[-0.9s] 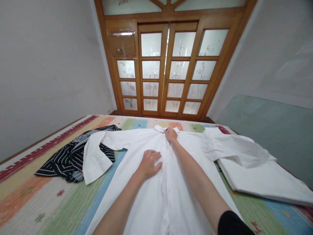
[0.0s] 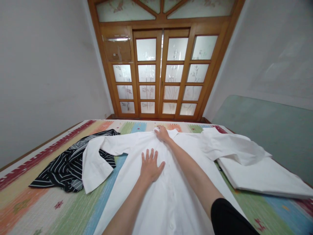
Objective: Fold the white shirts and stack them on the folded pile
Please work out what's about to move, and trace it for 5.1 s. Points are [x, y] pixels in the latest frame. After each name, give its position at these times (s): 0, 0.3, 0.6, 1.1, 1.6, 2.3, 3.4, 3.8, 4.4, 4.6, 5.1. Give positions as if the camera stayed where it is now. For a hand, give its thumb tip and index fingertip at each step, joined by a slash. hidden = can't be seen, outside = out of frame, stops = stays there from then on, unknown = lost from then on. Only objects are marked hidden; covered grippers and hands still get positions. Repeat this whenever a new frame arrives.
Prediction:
white button-up shirt: [169, 180] [169, 181] [169, 182] [169, 190] [169, 190] [169, 190] [174, 196] [173, 193] [172, 192] [172, 192] [170, 190]
left hand: [164, 162]/[156, 151] [164, 162]/[156, 151] [164, 162]/[156, 151] [159, 159]/[156, 150] [143, 157]/[139, 149] [135, 162]/[136, 155] outside outside outside outside outside

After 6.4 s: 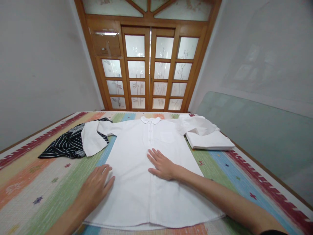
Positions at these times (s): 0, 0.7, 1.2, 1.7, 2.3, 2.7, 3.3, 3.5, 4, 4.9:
left hand: [113, 176]/[113, 172] [148, 138]/[147, 134] [153, 132]/[151, 131] [148, 130]/[151, 129] [138, 124]/[141, 125] [139, 125]/[142, 126] [148, 131]/[150, 129] [149, 131]/[150, 128] [149, 131]/[151, 127] [150, 122]/[149, 123]
right hand: [149, 171]/[147, 155] [154, 216]/[143, 204] unknown

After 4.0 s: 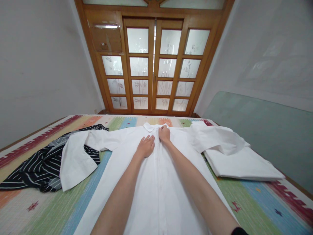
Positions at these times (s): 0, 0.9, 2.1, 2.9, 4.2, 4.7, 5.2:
left hand: [154, 144]/[156, 138] [155, 131]/[153, 131] [154, 131]/[155, 132] [154, 129]/[155, 129] [156, 128]/[155, 128] [155, 130]/[155, 128] [155, 130]/[154, 128]
right hand: [161, 129]/[161, 129] [160, 129]/[159, 131] [159, 126]/[158, 129] [158, 129]/[156, 131] stops

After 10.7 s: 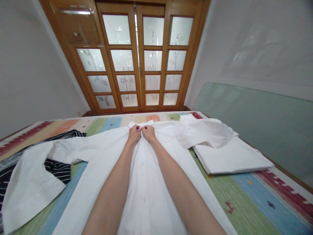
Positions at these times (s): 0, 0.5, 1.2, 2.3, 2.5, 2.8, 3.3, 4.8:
white button-up shirt: [144, 181] [144, 181] [144, 181] [144, 181] [144, 181] [145, 182] [145, 185] [146, 191]
left hand: [140, 129]/[141, 129] [140, 130]/[140, 128] [141, 130]/[137, 129] [137, 129]/[134, 124] [137, 129]/[137, 127] [136, 132]/[138, 132] [138, 138]/[138, 132] [139, 146]/[141, 145]
right hand: [142, 129]/[140, 131] [142, 130]/[139, 129] [142, 129]/[139, 129] [142, 129]/[141, 130] [141, 129]/[143, 128] [142, 129]/[143, 130] [142, 138]/[143, 132] [146, 142]/[144, 146]

